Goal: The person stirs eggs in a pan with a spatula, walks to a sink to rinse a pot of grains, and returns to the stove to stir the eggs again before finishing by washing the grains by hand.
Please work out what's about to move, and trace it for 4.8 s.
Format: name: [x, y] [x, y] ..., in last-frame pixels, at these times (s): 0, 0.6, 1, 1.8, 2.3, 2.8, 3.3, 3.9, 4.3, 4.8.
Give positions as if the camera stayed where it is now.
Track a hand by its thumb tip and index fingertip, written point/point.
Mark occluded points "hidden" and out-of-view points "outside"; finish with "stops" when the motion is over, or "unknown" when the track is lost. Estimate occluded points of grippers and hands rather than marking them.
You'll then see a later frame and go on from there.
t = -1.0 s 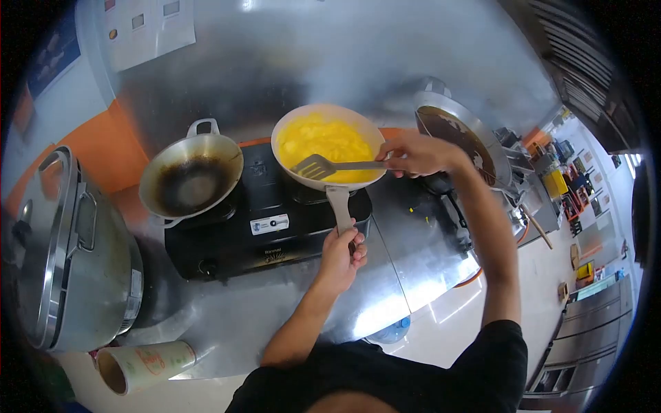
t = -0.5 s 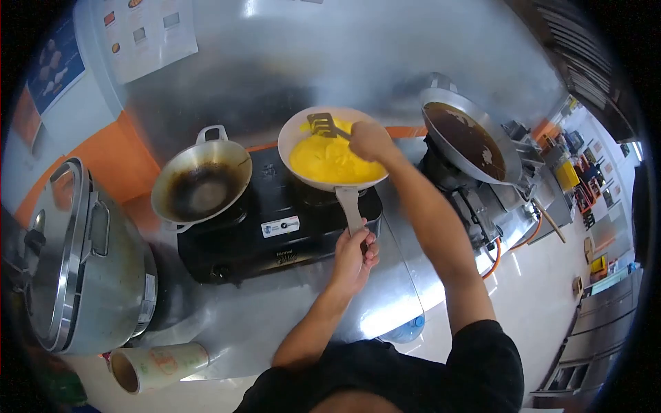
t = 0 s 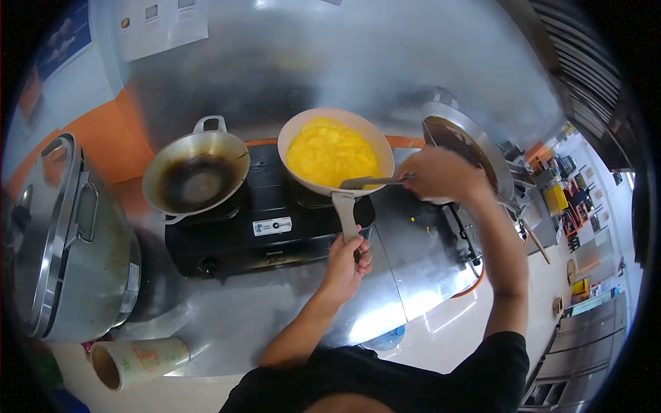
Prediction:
gray slotted spatula: [374, 182] [362, 134] [348, 176] [386, 155] [357, 149] [372, 135] [364, 177] [375, 129] [375, 175] [369, 175]
beige frying pan with eggs: [336, 153] [341, 157] [336, 156] [342, 155] [350, 152] [350, 160] [342, 157] [361, 153] [353, 155] [379, 167]
right hand: [413, 178]/[407, 174] [396, 132]/[394, 129] [377, 171]/[376, 170] [431, 145]/[427, 140] [376, 162]/[373, 156] [392, 117]/[391, 109] [367, 160]/[367, 160] [399, 135]/[399, 132] [411, 168]/[407, 162] [388, 196]/[383, 184]

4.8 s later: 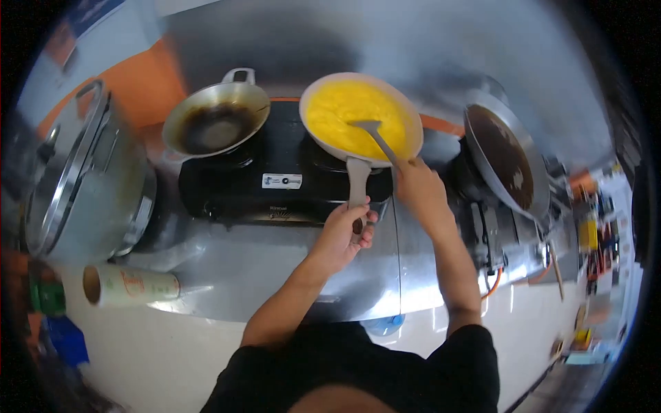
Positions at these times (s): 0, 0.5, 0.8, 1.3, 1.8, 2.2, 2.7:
gray slotted spatula: [380, 141] [213, 326] hidden hidden hidden hidden hidden
beige frying pan with eggs: [359, 121] [175, 286] hidden hidden hidden hidden hidden
left hand: [363, 203]/[368, 200] [209, 353]/[218, 344] [164, 408]/[166, 407] outside unknown
right hand: [403, 172]/[401, 158] outside/[206, 406] [177, 376]/[177, 373] [117, 354]/[119, 345] unknown

